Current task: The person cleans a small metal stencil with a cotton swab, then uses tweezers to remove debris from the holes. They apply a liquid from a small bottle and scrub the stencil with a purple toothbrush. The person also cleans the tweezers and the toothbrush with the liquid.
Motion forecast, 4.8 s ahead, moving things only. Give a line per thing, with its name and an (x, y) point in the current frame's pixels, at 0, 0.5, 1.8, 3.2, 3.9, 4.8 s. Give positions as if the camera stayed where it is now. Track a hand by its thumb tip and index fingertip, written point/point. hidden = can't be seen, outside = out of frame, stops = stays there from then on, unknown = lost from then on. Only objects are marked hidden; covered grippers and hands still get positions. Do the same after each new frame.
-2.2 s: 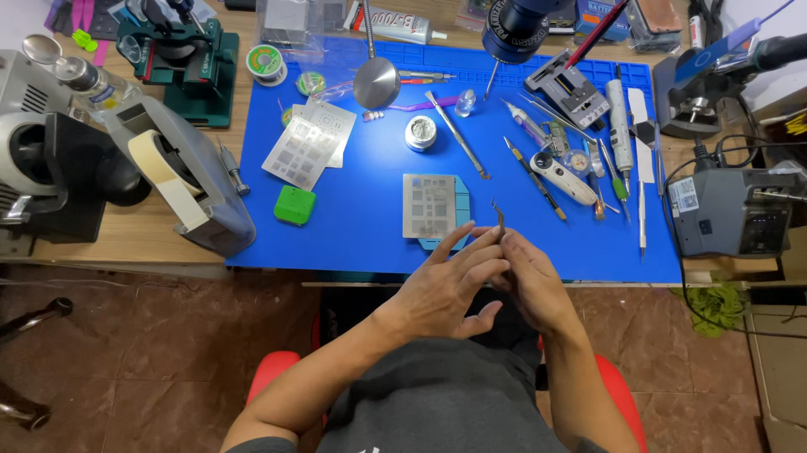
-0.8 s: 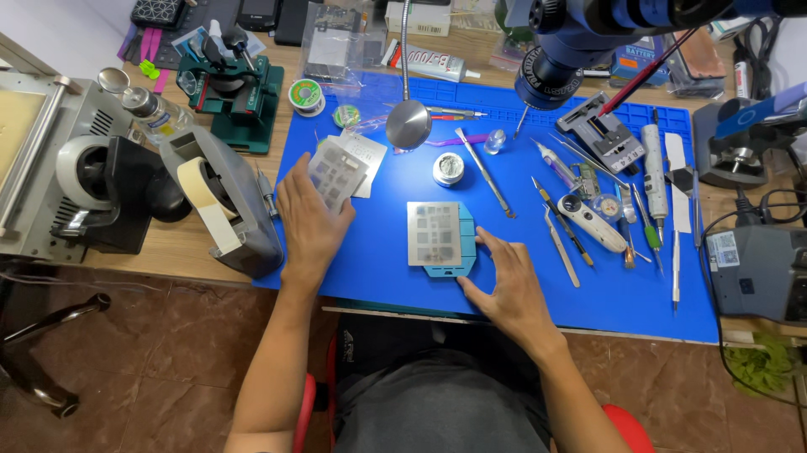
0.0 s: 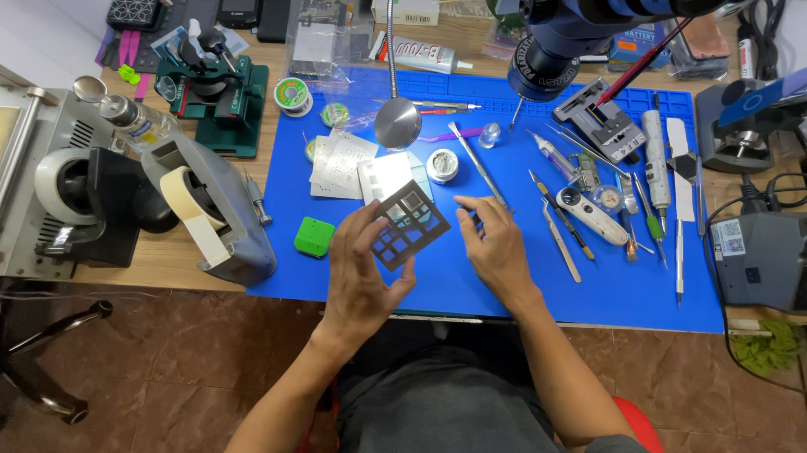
metal stencil with square grids: (406, 225) (465, 230) (465, 234) (463, 236) (463, 239) (456, 231)
left hand: (408, 256)/(384, 220) (470, 263)/(446, 228) (431, 225)/(453, 220) (461, 241)/(469, 225) (461, 244)/(465, 228) (446, 230)/(455, 209)
right hand: (459, 212)/(456, 201) (490, 241)/(484, 239) (487, 226)/(485, 217) (469, 221)/(467, 223) (467, 221)/(465, 221) (462, 221)/(466, 222)

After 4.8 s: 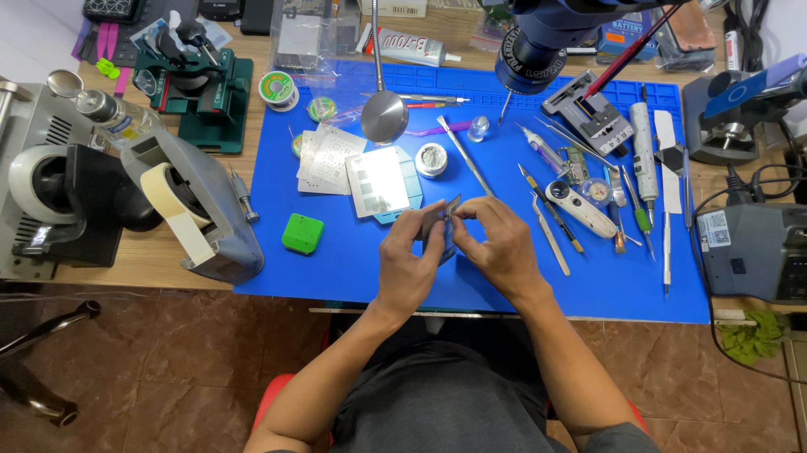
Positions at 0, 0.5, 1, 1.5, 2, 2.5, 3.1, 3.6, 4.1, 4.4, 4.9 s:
metal stencil with square grids: (443, 224) (443, 220) (448, 217) (454, 215) (445, 233) (436, 218) (426, 210) (432, 213) (429, 212) (428, 213) (391, 198)
left hand: (435, 223)/(443, 202) (434, 219)/(443, 197) (437, 218)/(446, 196) (436, 217)/(447, 195) (432, 211)/(439, 191) (439, 228)/(415, 205) (442, 224)/(431, 218) (449, 231)/(442, 221) (441, 226)/(435, 219) (437, 227)/(431, 221) (402, 214)/(398, 214)
right hand: (450, 215)/(455, 215) (455, 217)/(459, 214) (461, 208)/(464, 207) (471, 200)/(471, 204) (487, 208)/(477, 205) (487, 209)/(484, 207) (483, 218)/(467, 216) (465, 219)/(472, 219) (473, 225)/(475, 223) (484, 216)/(486, 214) (481, 212)/(482, 214)

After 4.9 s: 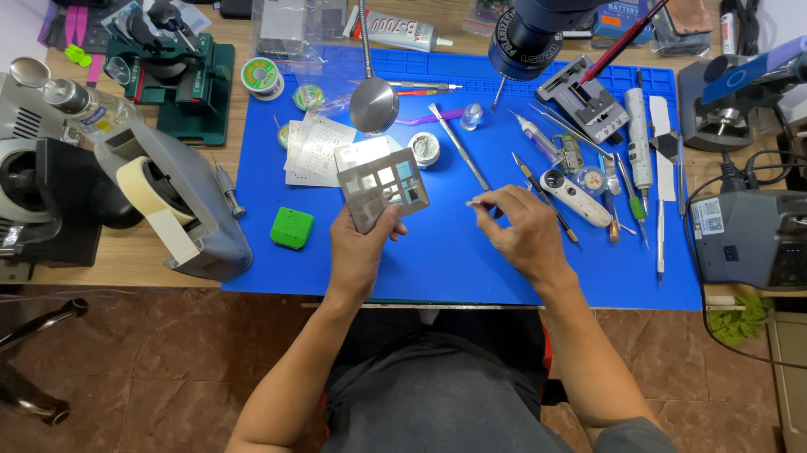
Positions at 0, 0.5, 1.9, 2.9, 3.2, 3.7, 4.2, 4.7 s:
metal stencil with square grids: (383, 189) (390, 189) (395, 192) (402, 197) stops
pull-out drawer with teal mat: (504, 307) (504, 307) (504, 307) (518, 309) (524, 327) (538, 347) stops
small piece of masking tape: (473, 203) (458, 219) (467, 225) (457, 304) (458, 337) (454, 331) (448, 332) (441, 333)
right hand: (476, 202)/(477, 204) (468, 219)/(465, 221) (483, 235)/(468, 224) (465, 313)/(462, 304) (462, 353)/(460, 335) (460, 334)/(461, 332) (446, 329)/(454, 311) (447, 341)/(451, 337)

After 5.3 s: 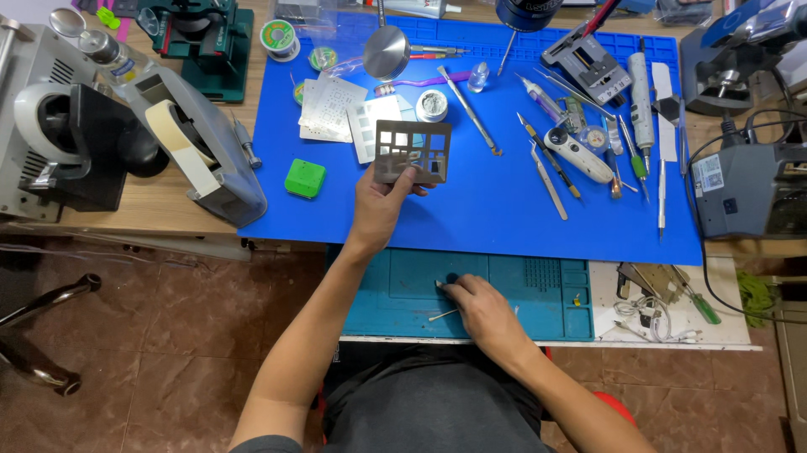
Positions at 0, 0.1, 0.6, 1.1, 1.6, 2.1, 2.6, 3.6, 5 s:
metal stencil with square grids: (412, 152) (414, 152) (414, 153) (415, 153) (415, 153) (415, 153) (414, 154) (426, 165) (436, 161)
left hand: (412, 170)/(413, 162) (412, 170)/(413, 162) (413, 171)/(415, 166) (414, 172)/(415, 164) (415, 171)/(414, 163) (415, 171)/(416, 163) (414, 173)/(413, 162) (444, 190)/(437, 182) (436, 193)/(438, 189)
right hand: (452, 296)/(447, 296) (452, 297)/(455, 296) (449, 281)/(449, 281) (442, 290)/(456, 296) (444, 288)/(443, 285) (454, 294)/(438, 283) (438, 279)/(439, 280) (447, 193)/(449, 194) (457, 187)/(462, 189)

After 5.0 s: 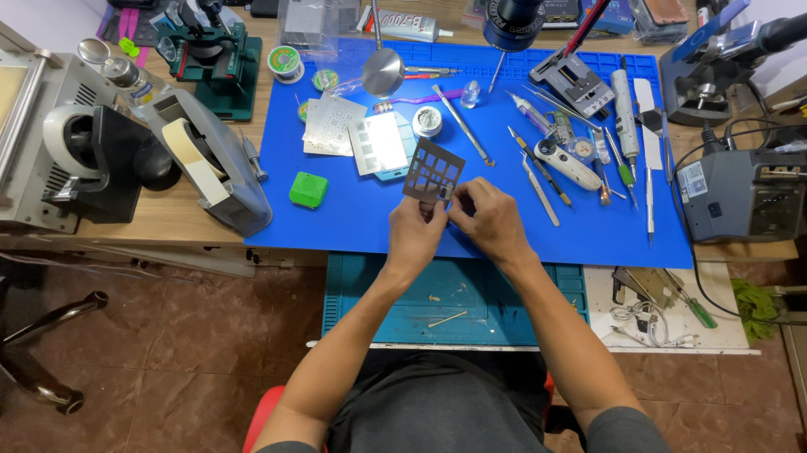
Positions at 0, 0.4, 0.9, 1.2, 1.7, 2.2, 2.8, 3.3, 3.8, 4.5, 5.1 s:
metal stencil with square grids: (432, 172) (431, 171) (430, 170) (428, 170) (426, 173) (411, 171) (414, 167) (415, 171) (418, 173) (421, 168) (426, 171)
curved metal tweezers: (540, 190) (540, 190) (540, 190) (540, 190) (540, 190) (540, 190) (540, 190) (540, 190) (540, 190) (566, 206) (513, 194)
small piece of masking tape: hidden (451, 198) (451, 184) (453, 180) (483, 153) (443, 291) (441, 305) (446, 306) stops
left hand: (433, 203)/(435, 199) (432, 204)/(429, 185) (434, 205)/(433, 197) (435, 205)/(432, 190) (436, 206)/(433, 197) (429, 197)/(430, 199) (433, 197)/(432, 193) (437, 201)/(438, 197) (438, 202)/(434, 192) (438, 201)/(424, 182) (444, 197)/(436, 182)
right hand: (453, 197)/(457, 199) (458, 189)/(460, 191) (463, 175)/(465, 177) (463, 171)/(465, 173) (493, 155)/(493, 159) (448, 289)/(453, 287) (447, 312)/(455, 309) (439, 306)/(449, 305) (458, 275)/(456, 270) (576, 185)/(558, 171) (487, 201)/(484, 187)

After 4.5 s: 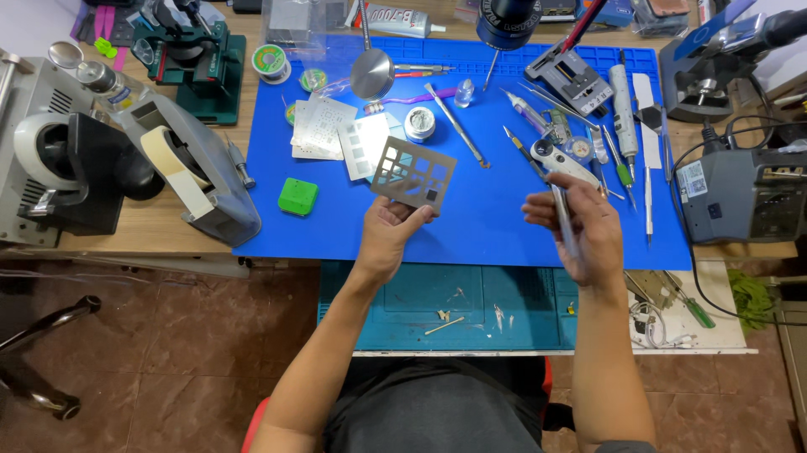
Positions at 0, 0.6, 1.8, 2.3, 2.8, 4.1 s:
curved metal tweezers: (564, 216) (509, 205) (517, 208) (506, 205) (504, 208) (519, 210)
right hand: (574, 191)/(555, 175) (483, 207)/(479, 192) (486, 203)/(481, 198) (461, 209)/(465, 197) (461, 210)/(465, 202) (484, 205)/(478, 202)

